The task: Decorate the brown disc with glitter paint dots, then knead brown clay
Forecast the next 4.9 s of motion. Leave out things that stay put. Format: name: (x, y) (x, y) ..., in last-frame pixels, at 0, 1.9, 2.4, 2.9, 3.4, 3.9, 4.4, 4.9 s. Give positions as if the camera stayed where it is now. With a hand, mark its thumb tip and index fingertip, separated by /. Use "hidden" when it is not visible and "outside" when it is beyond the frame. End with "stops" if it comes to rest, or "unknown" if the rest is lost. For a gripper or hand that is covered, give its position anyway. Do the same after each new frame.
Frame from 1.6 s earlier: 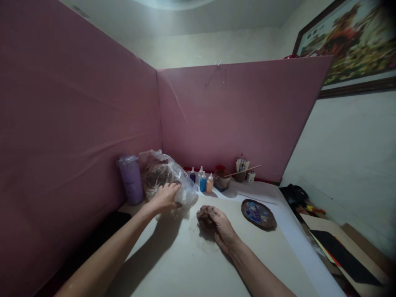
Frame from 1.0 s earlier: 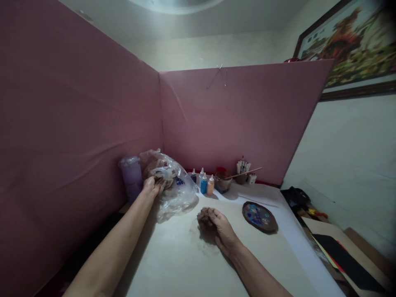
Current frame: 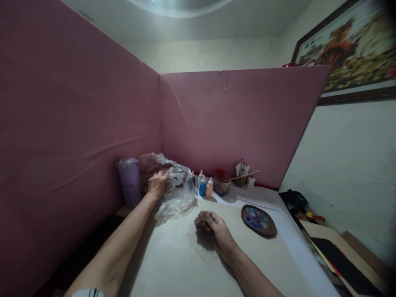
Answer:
clear plastic bag of clay: (169, 186) hidden (170, 187) (171, 187) (170, 184) (169, 181) (166, 171) (166, 179)

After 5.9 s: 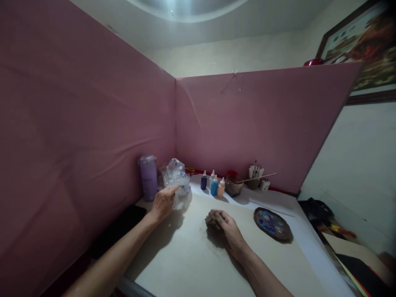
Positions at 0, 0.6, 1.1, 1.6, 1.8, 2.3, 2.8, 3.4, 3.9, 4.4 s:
left hand: (172, 192)/(178, 184) (174, 186)/(174, 188) (171, 186)/(170, 184) (173, 194)/(170, 199) (170, 193)/(172, 191) (178, 181)/(181, 183) (171, 192)/(181, 182) (173, 200)/(171, 206) unknown

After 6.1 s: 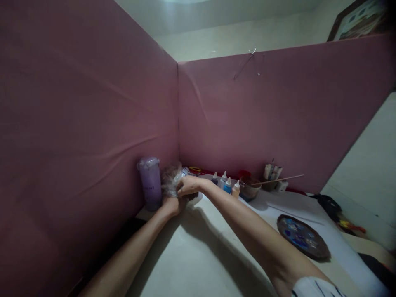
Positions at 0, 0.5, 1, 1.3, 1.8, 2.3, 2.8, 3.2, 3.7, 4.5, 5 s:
lump of brown clay: (191, 195) (193, 200) (217, 221) (229, 240) (270, 267) (271, 263) (269, 265) (269, 265) (268, 266) (271, 265) (275, 258)
clear plastic bag of clay: (176, 181) (178, 181) (181, 185) (184, 187) stops
right hand: (180, 194)/(178, 193) (185, 199)/(182, 199) (205, 206)/(208, 214) (223, 217)/(222, 228) (265, 239)/(256, 246) (270, 241)/(260, 244) (266, 241)/(258, 246) (267, 242)/(258, 246) (266, 243)/(258, 248) (272, 240)/(261, 244) (277, 236)/(265, 240)

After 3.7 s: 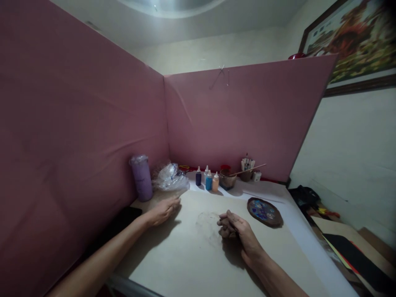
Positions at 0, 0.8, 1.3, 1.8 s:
lump of brown clay: (228, 227) (230, 226) (233, 222) (240, 218)
left hand: (176, 206)/(181, 201) (204, 225)/(204, 205) (204, 213)/(206, 201) (212, 205)/(217, 201)
right hand: (226, 211)/(223, 217) (231, 209)/(226, 214) (235, 206)/(229, 212) (244, 203)/(238, 205)

